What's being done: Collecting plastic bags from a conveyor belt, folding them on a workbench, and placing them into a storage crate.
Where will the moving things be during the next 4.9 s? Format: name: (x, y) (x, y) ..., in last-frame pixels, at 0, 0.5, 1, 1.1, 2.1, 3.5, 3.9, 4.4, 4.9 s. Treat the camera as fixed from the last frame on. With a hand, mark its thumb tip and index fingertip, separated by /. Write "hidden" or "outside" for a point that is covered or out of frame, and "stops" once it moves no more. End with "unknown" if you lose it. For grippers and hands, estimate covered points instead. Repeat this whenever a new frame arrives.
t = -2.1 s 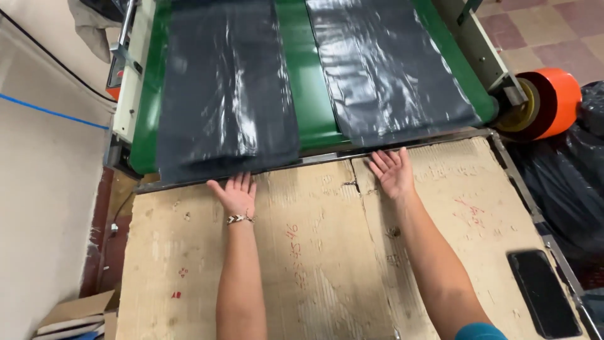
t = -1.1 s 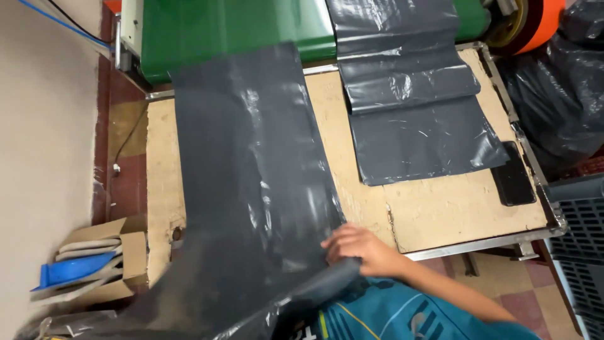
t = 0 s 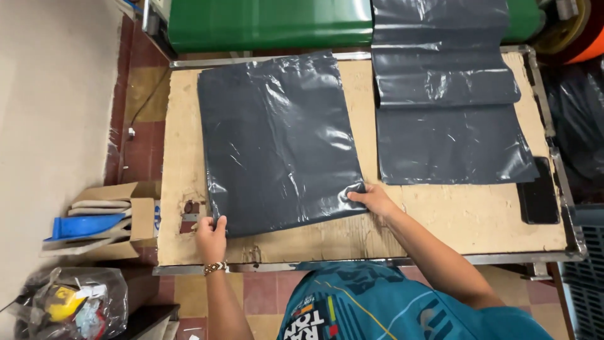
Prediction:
dark gray plastic bag: (280, 144) (284, 167) (281, 167) (281, 167) (289, 212) (293, 185) (298, 189) (314, 190) (285, 199)
left hand: (222, 217)/(216, 223) (246, 235)/(217, 226) (314, 179)/(301, 153) (311, 176)/(300, 153) (216, 192)/(203, 180) (265, 217)/(243, 197) (280, 259)/(269, 260) (260, 187)/(260, 193) (240, 191)/(235, 196)
right hand: (347, 196)/(349, 192) (359, 193)/(366, 186) (320, 114)/(337, 97) (319, 110)/(332, 97) (363, 206)/(354, 211) (307, 205)/(304, 178) (292, 257)/(285, 228) (343, 212)/(336, 219) (362, 213)/(358, 208)

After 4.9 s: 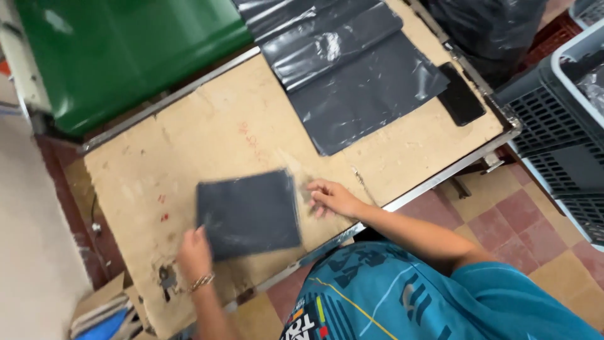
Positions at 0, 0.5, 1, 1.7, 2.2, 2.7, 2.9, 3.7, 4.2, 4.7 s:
dark gray plastic bag: (248, 214) (213, 231) stops
dark gray plastic bag: (335, 55) (325, 42) (324, 42) (325, 64) (383, 150) (357, 136) (338, 134) (335, 131) (346, 162) (348, 165)
left hand: (199, 231)/(198, 236) (301, 153)/(290, 121) (324, 144)/(314, 119) (326, 152)/(330, 131) (414, 222)/(422, 230) (296, 100)/(277, 109) (280, 96)/(268, 98) (320, 104)/(311, 96) (269, 124)/(296, 126) (286, 156)/(272, 151)
right hand: (314, 191)/(309, 189) (339, 132)/(337, 124) (351, 90)/(345, 84) (360, 152)/(354, 149) (422, 232)/(418, 218) (448, 89)/(448, 98) (384, 74)/(387, 67) (365, 71)/(378, 59) (403, 113)/(406, 105) (423, 149)/(420, 150)

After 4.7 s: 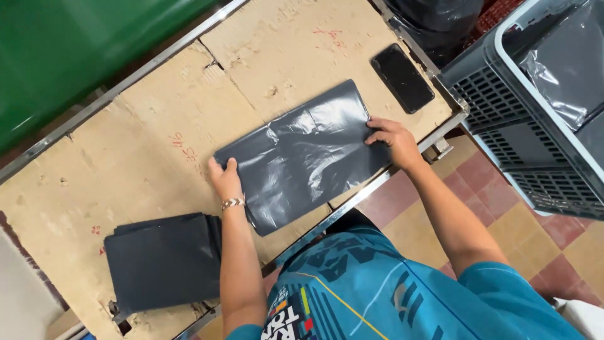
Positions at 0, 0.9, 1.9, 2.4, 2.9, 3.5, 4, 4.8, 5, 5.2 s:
dark gray plastic bag: (302, 156) (314, 167) (342, 158) (162, 261) (166, 258) (154, 262) (181, 259) outside outside outside
left hand: (232, 157)/(216, 152) (319, 195)/(311, 197) (310, 164)/(293, 165) (113, 283)/(99, 290) (116, 265)/(108, 275) (136, 256)/(92, 264) (150, 235)/(136, 232) (563, 116)/(553, 104) (590, 113)/(573, 104) (582, 121)/(565, 111)
right hand: (371, 140)/(368, 141) (323, 224)/(318, 217) (365, 168)/(364, 161) (207, 243)/(204, 226) (189, 244)/(195, 231) (205, 311)/(179, 306) (187, 263)/(168, 219) outside outside outside

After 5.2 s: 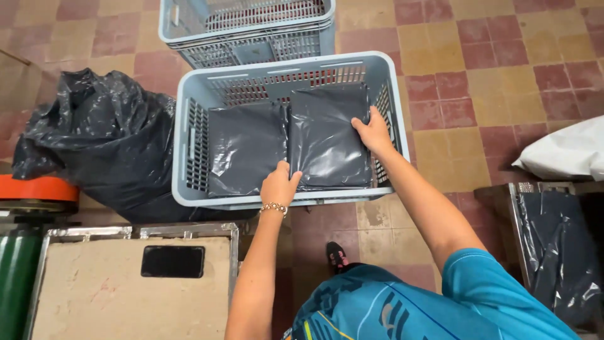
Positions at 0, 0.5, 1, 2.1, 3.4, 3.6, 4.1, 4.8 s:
left hand: (300, 173)/(288, 173) (334, 185)/(321, 182) (353, 188)/(341, 187) outside outside outside outside outside
right hand: (351, 117)/(360, 111) (351, 88)/(359, 93) (350, 90)/(366, 92) outside outside outside outside outside

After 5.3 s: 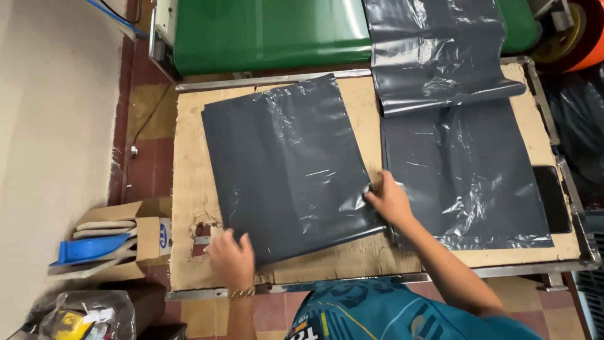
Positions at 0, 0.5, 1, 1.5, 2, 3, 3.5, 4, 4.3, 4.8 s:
dark gray plastic bag: (291, 172) (292, 169) (296, 199) (299, 211) (296, 221) (302, 212) (272, 217) stops
dark gray plastic bag: (453, 118) (453, 118) (453, 118) (453, 118) (453, 118) (453, 118) (453, 118) (461, 130) (460, 124) (466, 225)
left hand: (248, 235)/(236, 231) (314, 180)/(302, 159) (207, 168)/(243, 166) (231, 197)/(214, 185) (307, 209)/(291, 186) (248, 201)/(265, 221) (228, 215)/(220, 215) (391, 221)/(408, 193) (417, 210)/(423, 197) (464, 329)/outside
right hand: (366, 193)/(378, 172) (323, 102)/(336, 96) (350, 181)/(354, 176) (365, 206)/(364, 206) (296, 204)/(297, 175) (338, 233)/(334, 237) (382, 248)/(385, 234) (418, 220)/(422, 215) (446, 219)/(451, 220) (487, 311)/(479, 298)

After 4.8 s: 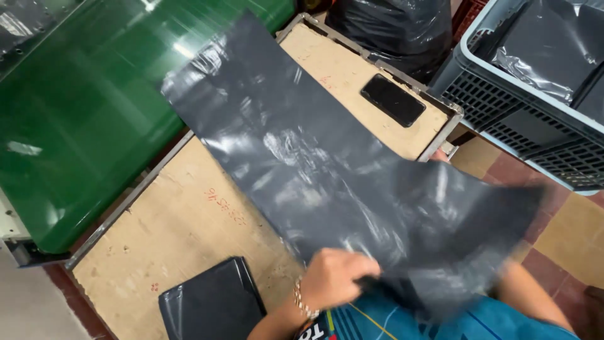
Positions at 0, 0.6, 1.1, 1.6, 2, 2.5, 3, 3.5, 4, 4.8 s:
dark gray plastic bag: (335, 179) (282, 149) (287, 157) (288, 163) (287, 161) (313, 190) (312, 186) (325, 190) (344, 168) (268, 226)
left hand: (358, 274)/(373, 273) (199, 151)/(208, 161) (290, 166)/(268, 153) (351, 187)/(338, 169) (310, 161)/(299, 150) (206, 201)/(221, 193) (293, 220)/(280, 220) (347, 229)/(342, 231) (300, 174)/(294, 179) (203, 313)/(190, 314)
right hand: (416, 216)/(407, 210) (325, 101)/(332, 98) (306, 106)/(318, 88) (304, 107)/(313, 87) (279, 90)/(284, 81) (353, 147)/(352, 145) (372, 184)/(354, 169) (346, 236)/(336, 230) (372, 179)/(368, 181) (280, 244)/(273, 236)

